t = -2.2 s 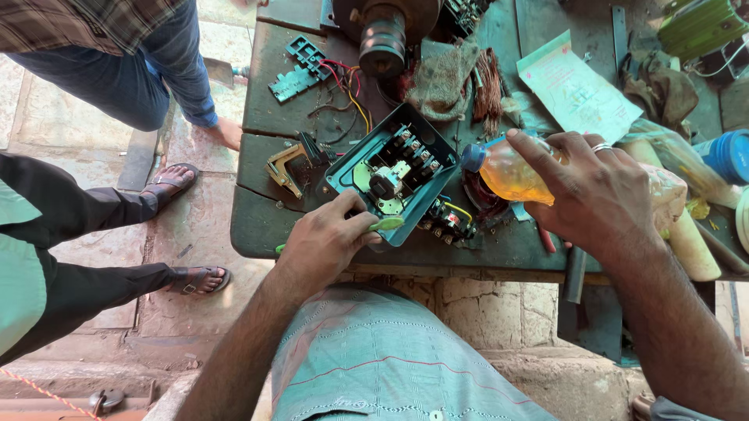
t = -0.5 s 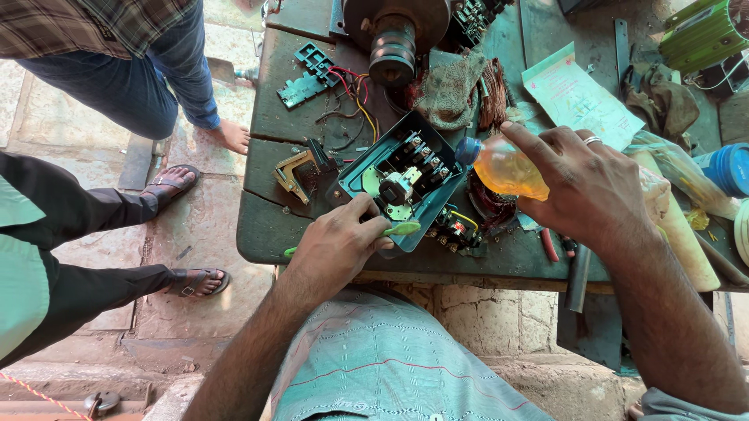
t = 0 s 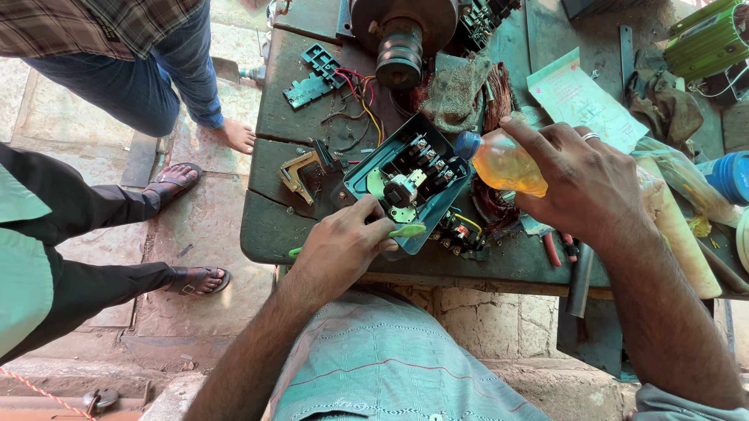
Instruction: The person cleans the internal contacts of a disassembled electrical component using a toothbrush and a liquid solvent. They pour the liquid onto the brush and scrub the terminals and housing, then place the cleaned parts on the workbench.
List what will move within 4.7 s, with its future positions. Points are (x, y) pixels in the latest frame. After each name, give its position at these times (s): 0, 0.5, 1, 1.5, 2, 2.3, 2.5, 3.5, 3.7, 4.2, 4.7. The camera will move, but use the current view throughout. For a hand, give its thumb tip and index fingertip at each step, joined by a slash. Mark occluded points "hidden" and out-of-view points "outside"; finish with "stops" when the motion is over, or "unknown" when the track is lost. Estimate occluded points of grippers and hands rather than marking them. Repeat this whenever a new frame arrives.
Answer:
plastic bottle with blue cap: (557, 171) (548, 161) (540, 154) (534, 149) (528, 147) (527, 147) (527, 148) (534, 156) (535, 159) (542, 168) (543, 174)
right hand: (521, 200)/(507, 119) (507, 191)/(497, 111) (506, 183)/(489, 102) (505, 180)/(485, 98) (500, 179)/(478, 96) (496, 178)/(475, 96) (496, 177)/(475, 95) (498, 183)/(480, 106) (499, 185)/(482, 109) (500, 191)/(489, 116) (499, 198)/(492, 120)

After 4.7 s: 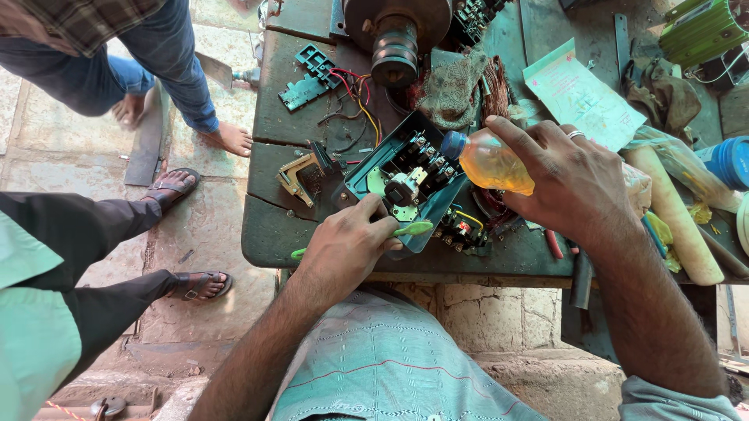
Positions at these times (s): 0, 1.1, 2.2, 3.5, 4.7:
plastic bottle with blue cap: (545, 170) (553, 186) (564, 197) (536, 190) (532, 201)
green toothbrush: (382, 236) (382, 234) (391, 221) (388, 204) (394, 203)
left hand: (398, 245)/(395, 227) (399, 246)/(390, 228) (401, 240)/(391, 217) (412, 239)/(380, 194) (416, 241)/(385, 198)
right hand: (502, 195)/(493, 117) (511, 208)/(503, 134) (524, 219)/(515, 143) (497, 218)/(475, 140) (491, 227)/(470, 149)

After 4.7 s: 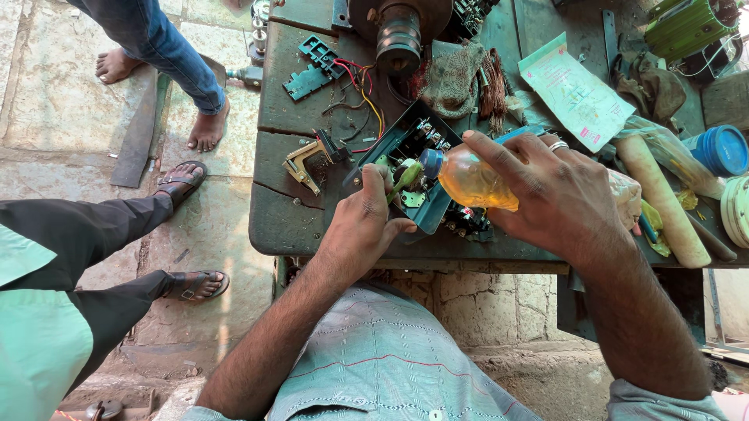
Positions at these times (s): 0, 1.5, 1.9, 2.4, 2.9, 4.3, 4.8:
plastic bottle with blue cap: (530, 185) (585, 193) (657, 235) (705, 240) (672, 195) (666, 149) (660, 157)
green toothbrush: (394, 191) (385, 197) (462, 173) (481, 171) (442, 220) (416, 169) (428, 190)
blue starter housing with contacts: (411, 167) (457, 212) stops
black relay block with yellow wire: (469, 222) (469, 222) (469, 222) (496, 217) (483, 225) (461, 181) (467, 192)
left hand: (417, 228)/(386, 186) (413, 228)/(413, 202) (459, 226)/(479, 180) (499, 235)/(483, 213) (488, 207)/(469, 204) (462, 147)/(438, 162) (452, 143)/(450, 166)
right hand: (490, 212)/(470, 135) (544, 223)/(619, 143) (605, 255)/(700, 186) (649, 261)/(734, 199) (619, 225)/(610, 169) (610, 184)/(586, 115) (605, 202)/(578, 124)

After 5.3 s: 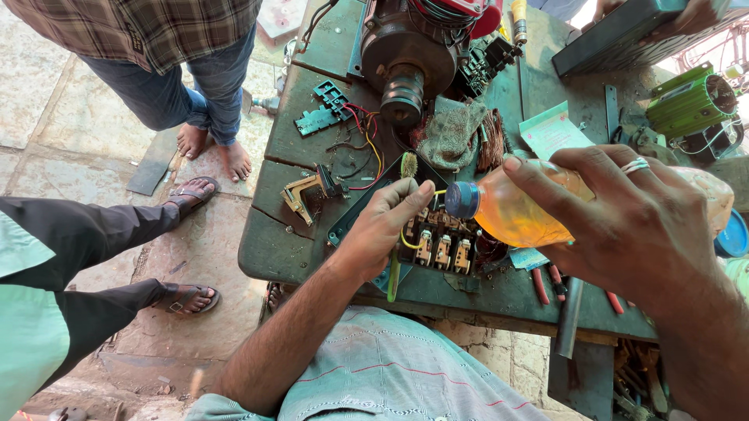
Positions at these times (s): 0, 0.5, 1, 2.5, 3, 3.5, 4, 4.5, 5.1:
plastic bottle with blue cap: (590, 202) (594, 201) (602, 210) (593, 217) (612, 227) (619, 230) (616, 232) (613, 232) (612, 224)
green toothbrush: (399, 228) (394, 233) (389, 221) (405, 226) (399, 221) (407, 233) (421, 245) (424, 242) (418, 221)
black relay block with yellow wire: (442, 237) (435, 240) (422, 221) (444, 215) (429, 197) (424, 197) (427, 204) (429, 204) (439, 231)
left hand: (427, 186)/(421, 209) (416, 186)/(420, 204) (400, 171)/(413, 186) (424, 171)/(418, 196) (398, 158)/(419, 171) (388, 164)/(418, 171) (401, 176)/(434, 183) (404, 176)/(435, 182) (416, 182)/(442, 188)
right hand: (543, 240)/(511, 162) (548, 232)/(518, 161) (561, 251)/(529, 170) (547, 259)/(516, 178) (559, 263)/(539, 181) (570, 258)/(553, 180) (571, 261)/(548, 180) (560, 262)/(544, 179) (562, 256)/(548, 172)

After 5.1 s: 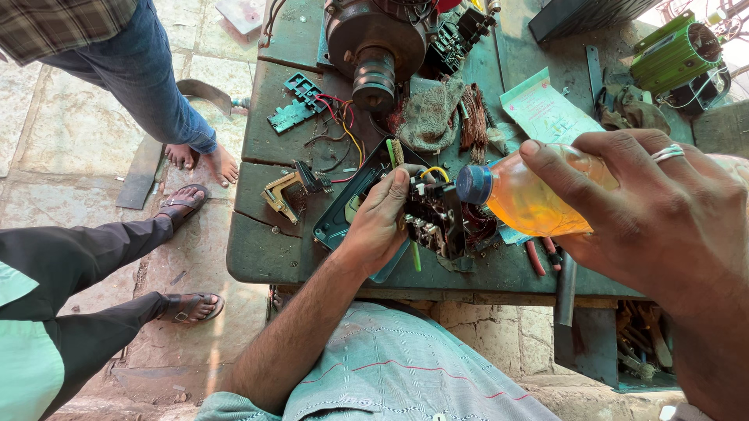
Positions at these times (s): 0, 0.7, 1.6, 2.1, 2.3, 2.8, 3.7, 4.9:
plastic bottle with blue cap: (600, 192) (597, 195) (591, 206) (588, 216) (592, 217) (599, 211) (603, 246) (618, 229)
green toothbrush: (407, 210) (388, 177) (418, 181) (399, 163) (394, 159) (416, 171) (432, 199) (418, 223)
black relay block with yellow wire: (434, 215) (430, 213) (420, 241) (414, 222) (410, 217) (417, 243) (447, 227) (441, 234)
left hand: (399, 171)/(427, 173) (400, 178)/(419, 172) (403, 187)/(438, 199) (387, 167)/(423, 175) (383, 162)/(418, 169) (405, 185)/(442, 196) (462, 238)/(438, 206) (446, 257)/(425, 223)
right hand: (554, 230)/(527, 147) (563, 235)/(527, 152) (563, 254)/(517, 164) (563, 258)/(510, 178) (562, 261)/(515, 177) (556, 252)/(526, 168) (550, 267)/(634, 208) (569, 255)/(654, 199)

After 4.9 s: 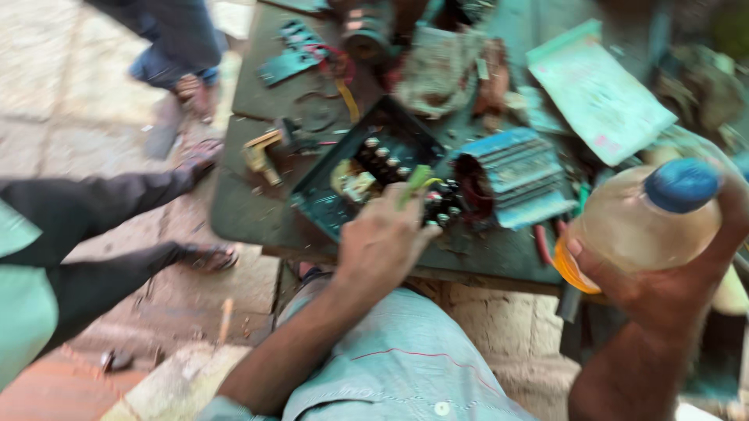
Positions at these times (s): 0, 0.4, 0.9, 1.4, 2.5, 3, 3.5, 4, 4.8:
plastic bottle with blue cap: (644, 222) (626, 251) (573, 235) (544, 186) (548, 153) (542, 162) (542, 169) (541, 182) (524, 200)
green toothbrush: (410, 189) (397, 232) (400, 242) (384, 200) (372, 215) (370, 213) (368, 214) (364, 214) (357, 215)
left hand: (435, 230)/(418, 190) (442, 240)/(434, 218) (409, 244)/(425, 211) (377, 224)/(403, 185) (373, 222)/(401, 186) (372, 222)/(397, 186) (370, 222)/(398, 194) (364, 223)/(394, 200) (355, 224)/(388, 199)
right hand: (576, 245)/(701, 190) (565, 264)/(679, 218) (526, 248)/(607, 190) (511, 214)/(499, 132) (508, 179)/(461, 103) (501, 192)/(453, 113) (502, 215)/(452, 121) (498, 213)/(461, 124) (485, 218)/(447, 134)

